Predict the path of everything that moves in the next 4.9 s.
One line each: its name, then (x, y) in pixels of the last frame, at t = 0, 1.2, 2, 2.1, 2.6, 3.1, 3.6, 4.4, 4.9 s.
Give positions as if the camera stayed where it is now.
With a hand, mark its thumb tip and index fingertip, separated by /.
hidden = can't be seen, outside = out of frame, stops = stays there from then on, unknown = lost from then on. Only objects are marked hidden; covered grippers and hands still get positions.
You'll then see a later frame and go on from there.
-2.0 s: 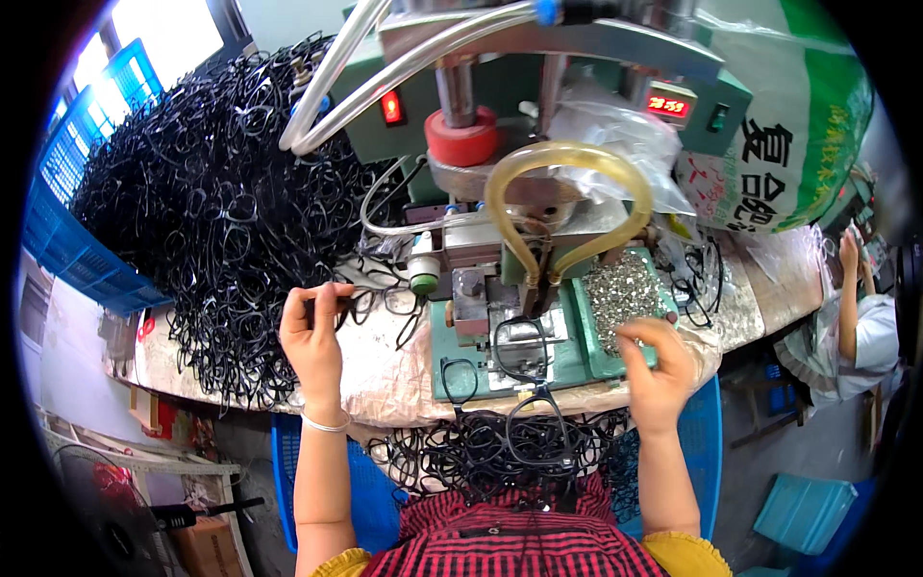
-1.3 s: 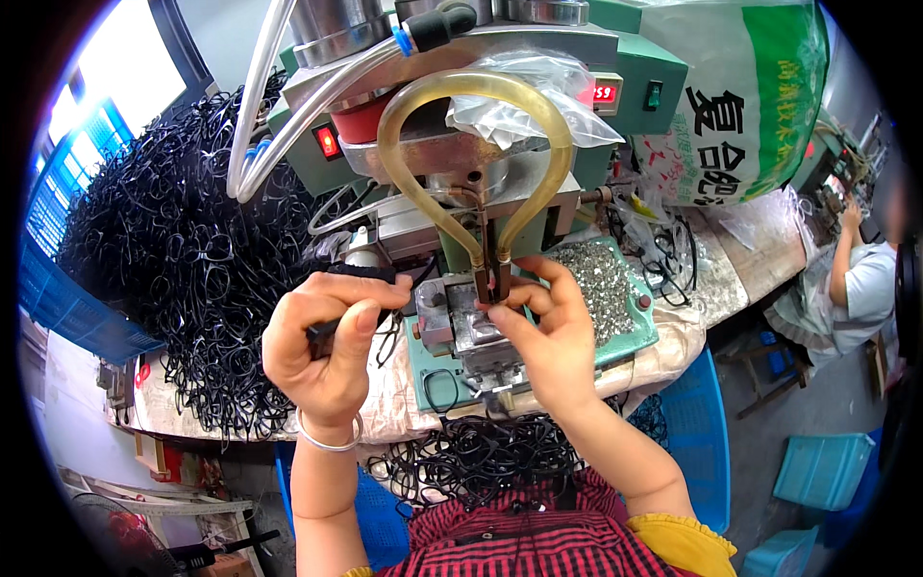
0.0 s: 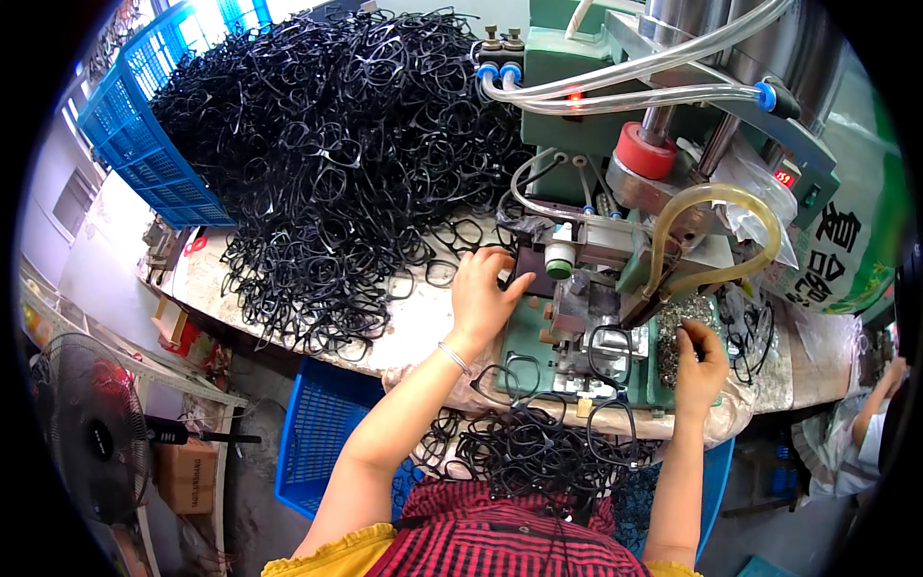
black eyeglass frame: (453, 274) (453, 274) (453, 274) (453, 274) (453, 274) (436, 285) (607, 392) (613, 397) (613, 397)
left hand: (526, 277)/(510, 268) (515, 273)/(500, 268) (514, 274)/(502, 268) (516, 274)/(503, 268) (518, 277)/(506, 273) (442, 297)/(448, 289) (627, 370)/(622, 403) (521, 303)/(505, 284) (505, 271)/(506, 262)
right hand: (683, 334)/(686, 325) (632, 324)/(659, 289) (710, 348)/(720, 338) (696, 344)/(704, 337) (719, 352)/(719, 343) (694, 336)/(693, 327) (702, 349)/(704, 341) (708, 378)/(711, 370) (693, 350)/(694, 341)

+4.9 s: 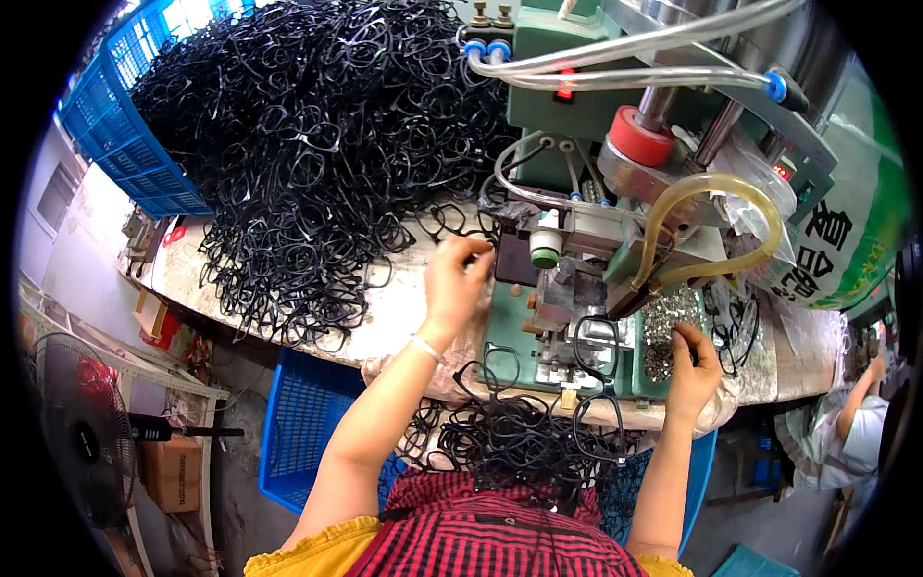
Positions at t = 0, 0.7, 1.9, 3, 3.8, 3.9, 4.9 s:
black eyeglass frame: hidden (457, 288) (599, 396) (594, 394) (594, 394) (594, 394) hidden
black eyeglass frame: hidden hidden hidden (411, 265) (430, 225) (462, 259) (588, 389)
left hand: (484, 257)/(485, 248) (467, 297)/(456, 277) (590, 402)/(616, 391) (393, 232)/(415, 238) (524, 247)/(541, 267) (537, 282)/(550, 301) (489, 385)/(491, 387)
right hand: (677, 338)/(678, 329) (627, 311)/(652, 286) (691, 327)/(690, 317) (685, 377)/(687, 366) (619, 334)/(650, 285) (621, 346)/(648, 294) (699, 339)/(696, 326)

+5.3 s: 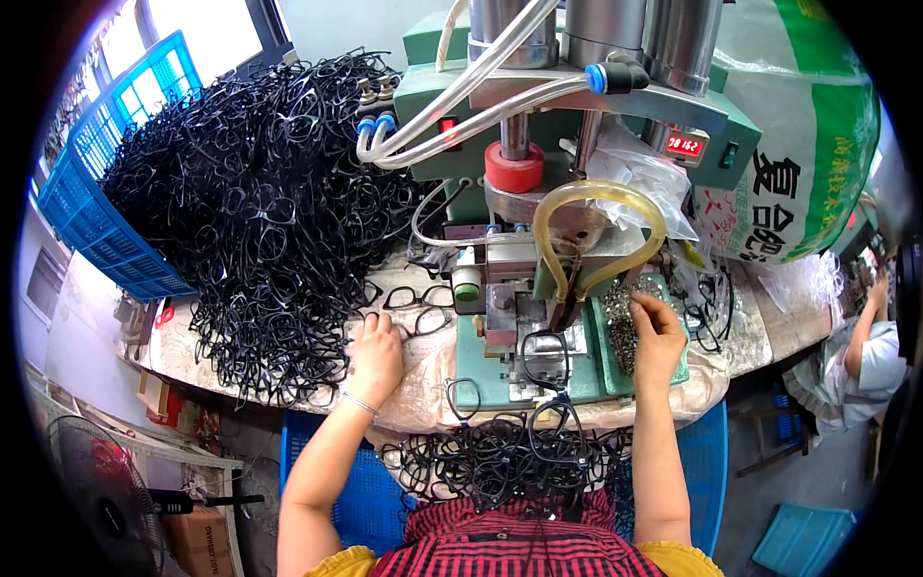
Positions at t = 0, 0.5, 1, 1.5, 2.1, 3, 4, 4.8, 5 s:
black eyeglass frame: (411, 326) (411, 325) (437, 338) (554, 383) (557, 401) (557, 401) hidden hidden hidden
left hand: (390, 347)/(392, 338) (371, 303)/(395, 312) (389, 310)/(404, 333) (589, 436)/(565, 440) (486, 343)/(456, 312) (491, 304)/(462, 274) (472, 303)/(455, 271) (488, 298)/(466, 276) (490, 298)/(467, 273)
right hand: (638, 310)/(638, 301) (629, 349)/(633, 336) (564, 325)/(594, 283) (627, 340)/(636, 321) (669, 330)/(670, 322) (638, 360)/(650, 352) (607, 366)/(624, 319) (638, 337)/(643, 336) (640, 334)/(644, 333)

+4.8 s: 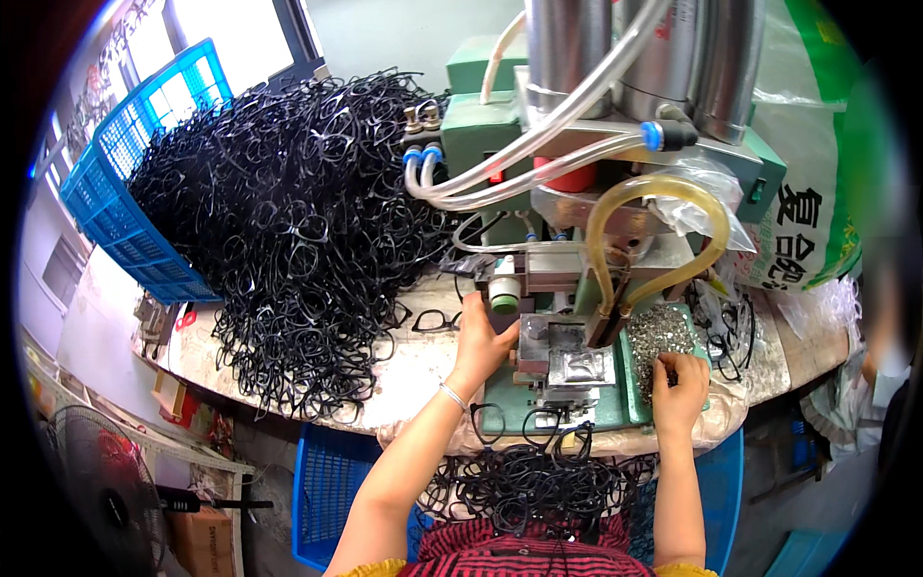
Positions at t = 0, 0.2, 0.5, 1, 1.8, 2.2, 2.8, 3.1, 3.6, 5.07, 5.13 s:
black eyeglass frame: (444, 320) (444, 320) (444, 320) (447, 325) (576, 410) (579, 418) (577, 426) (577, 426) (577, 426) hidden hidden
black eyeglass frame: hidden hidden hidden hidden hidden hidden hidden (406, 285) (433, 338) (569, 427) (569, 427)
left hand: (515, 323)/(494, 300) (517, 323)/(495, 298) (513, 319)/(485, 296) (449, 316)/(440, 317) (583, 442)/(602, 428) (585, 440)/(598, 427) (344, 281)/(344, 271) (419, 298)/(416, 295) (419, 314)/(434, 321) (469, 423)/(475, 429) (418, 419)/(424, 422)
right hand: (660, 363)/(665, 363) (663, 361)/(667, 359) (667, 358)/(669, 355) (668, 368)/(671, 362) (681, 349)/(685, 343) (648, 358)/(648, 351) (650, 341)/(650, 334) (676, 373)/(677, 365) (617, 351)/(629, 333) (650, 351)/(651, 343) (671, 365)/(671, 352)

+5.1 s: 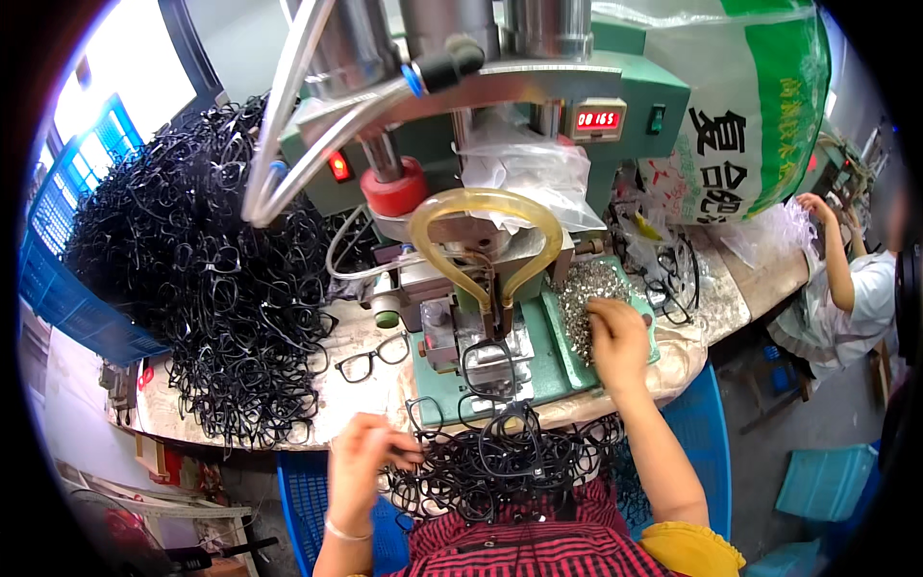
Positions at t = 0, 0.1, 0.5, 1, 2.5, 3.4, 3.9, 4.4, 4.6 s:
black eyeglass frame: (374, 358) (374, 358) (377, 349) (354, 320) (510, 401) (506, 406) (506, 406) hidden hidden
black eyeglass frame: hidden hidden hidden hidden hidden (357, 327) (364, 367) (493, 432) (502, 402)
left hand: (402, 420)/(412, 425) (355, 424)/(363, 426) (377, 355)/(376, 338) (359, 324)/(363, 322) (494, 439)/(495, 423) (365, 332)/(358, 321) (325, 346)/(353, 352) (497, 398)/(509, 427) (517, 382)/(527, 404)
right hand: (585, 312)/(584, 303) (610, 322)/(607, 308) (589, 295)/(589, 287) (577, 331)/(573, 319) (616, 296)/(618, 291) (628, 351)/(629, 346) (517, 324)/(539, 284) (554, 328)/(555, 298) (598, 323)/(603, 311)

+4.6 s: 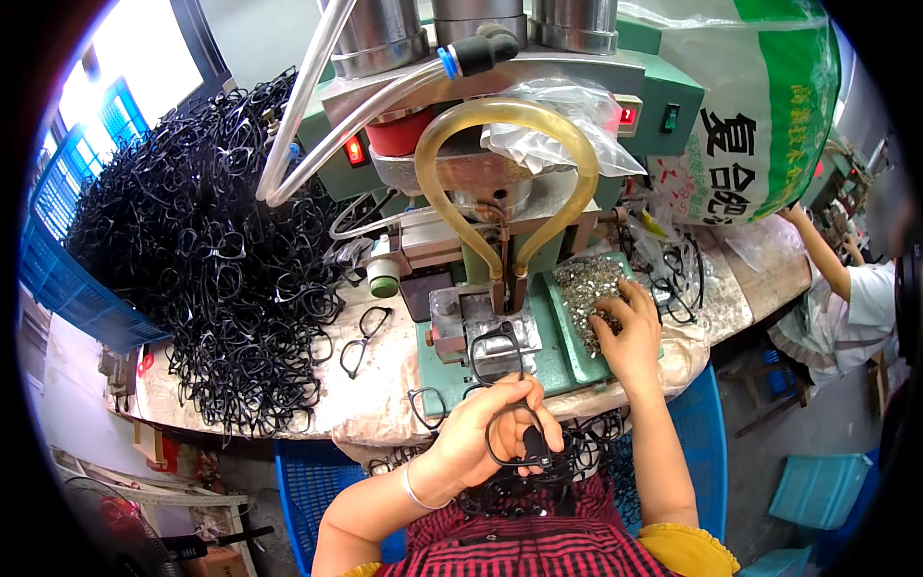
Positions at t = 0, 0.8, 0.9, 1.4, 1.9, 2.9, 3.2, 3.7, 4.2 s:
black eyeglass frame: (365, 340) (365, 340) (360, 327) (368, 329) (368, 345) (507, 397) stops
black eyeglass frame: hidden hidden hidden hidden hidden hidden hidden (304, 286) (337, 307)
left hand: (522, 376)/(531, 399) (354, 303)/(335, 312) (370, 321)/(356, 326) (353, 310)/(352, 323) (325, 346)/(337, 335) (517, 414)/(521, 402) (366, 409)/(347, 392) (312, 282)/(301, 295) (330, 304)/(322, 310)
right hand: (601, 319)/(606, 308) (602, 289)/(602, 281) (606, 296)/(607, 289) (587, 328)/(586, 308) (523, 319)/(550, 271) (577, 316)/(583, 307) (612, 311)/(616, 306) (616, 321)/(617, 312) (535, 316)/(540, 297)

